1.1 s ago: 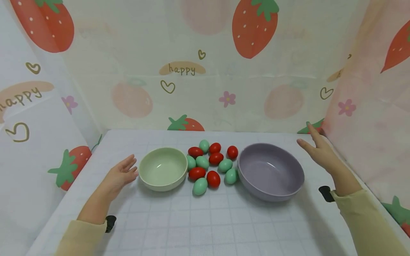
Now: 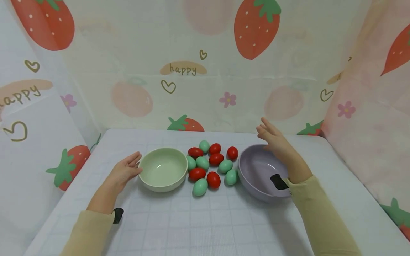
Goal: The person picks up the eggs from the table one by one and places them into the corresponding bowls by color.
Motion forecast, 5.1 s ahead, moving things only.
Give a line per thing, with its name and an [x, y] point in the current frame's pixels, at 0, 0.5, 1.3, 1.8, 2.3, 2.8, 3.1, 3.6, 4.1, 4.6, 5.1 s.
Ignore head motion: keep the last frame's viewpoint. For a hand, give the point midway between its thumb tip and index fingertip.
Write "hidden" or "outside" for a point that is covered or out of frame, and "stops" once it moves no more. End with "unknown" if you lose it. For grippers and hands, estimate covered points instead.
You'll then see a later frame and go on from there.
red egg: [213, 180] [213, 180] [213, 180] [213, 180] [213, 180] [213, 180] [214, 180] [214, 175] [211, 168] [201, 163] [191, 159]
right hand: [253, 123] [235, 127] [216, 140] [209, 151] [206, 163] [207, 170] [206, 172] [206, 167] [204, 160] [196, 155] [186, 152]

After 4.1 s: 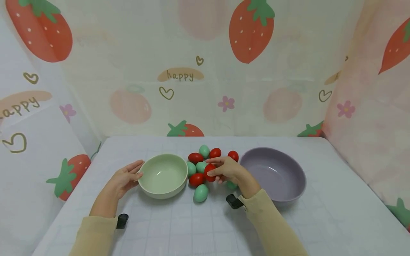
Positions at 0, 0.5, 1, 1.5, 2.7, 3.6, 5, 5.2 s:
red egg: [211, 173] [201, 168] [191, 164] [181, 165] [159, 176] [157, 180] stops
right hand: [204, 165] [195, 160] [186, 157] [177, 158] [156, 169] [154, 173] [157, 171] [158, 172]

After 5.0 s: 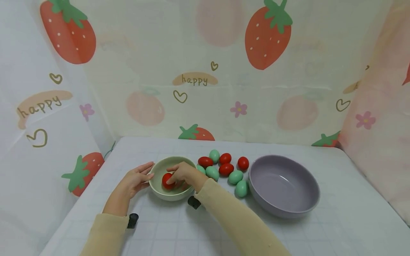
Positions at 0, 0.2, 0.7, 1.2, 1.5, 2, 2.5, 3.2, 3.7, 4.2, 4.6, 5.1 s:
red egg: [206, 184] [206, 184] [206, 184] [206, 184] [206, 184] [206, 184] [206, 184] [206, 184] [207, 184] [207, 182] [208, 178] [207, 173]
mint green egg: [210, 199] [210, 199] [210, 199] [210, 199] [210, 199] [210, 199] [210, 199] [210, 199] [210, 199] [215, 202] [218, 206] [218, 206]
right hand: [167, 173] [168, 174] [171, 173] [178, 167] [182, 164] [196, 159] [203, 168] [203, 175] [204, 176] [205, 173] [205, 171] [205, 165]

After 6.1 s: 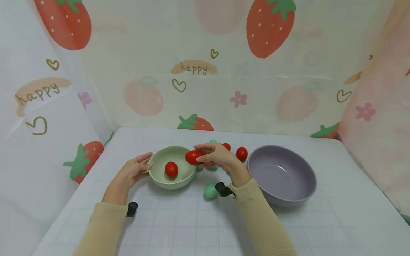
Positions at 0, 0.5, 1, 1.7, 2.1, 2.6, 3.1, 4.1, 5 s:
red egg: [194, 158] [182, 167] [181, 174] [179, 178] [177, 173] stops
right hand: [194, 151] [180, 160] [178, 168] [181, 171] [180, 168] [189, 141] [198, 139] [198, 147] [200, 139]

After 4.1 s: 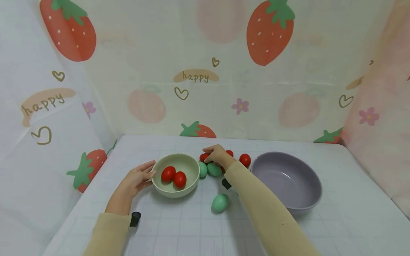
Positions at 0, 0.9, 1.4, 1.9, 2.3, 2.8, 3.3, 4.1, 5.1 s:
red egg: [206, 158] [207, 150] [203, 149] [196, 153] [188, 157] [181, 161] [178, 166] stops
right hand: [201, 154] [203, 145] [199, 142] [192, 147] [185, 151] [177, 157] [176, 162] [181, 158] [216, 139]

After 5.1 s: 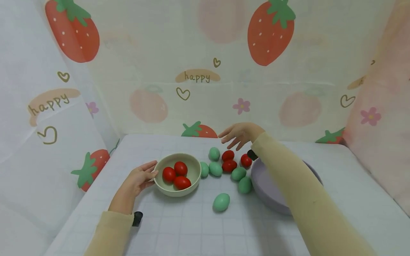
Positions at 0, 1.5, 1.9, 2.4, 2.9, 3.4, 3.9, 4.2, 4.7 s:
red egg: [246, 161] [245, 160] [247, 155] [250, 145] [250, 142] [245, 142] [236, 142] [228, 142] [218, 146]
right hand: [217, 139] [238, 157] [240, 153] [244, 142] [244, 138] [241, 137] [233, 137] [225, 138] [216, 140]

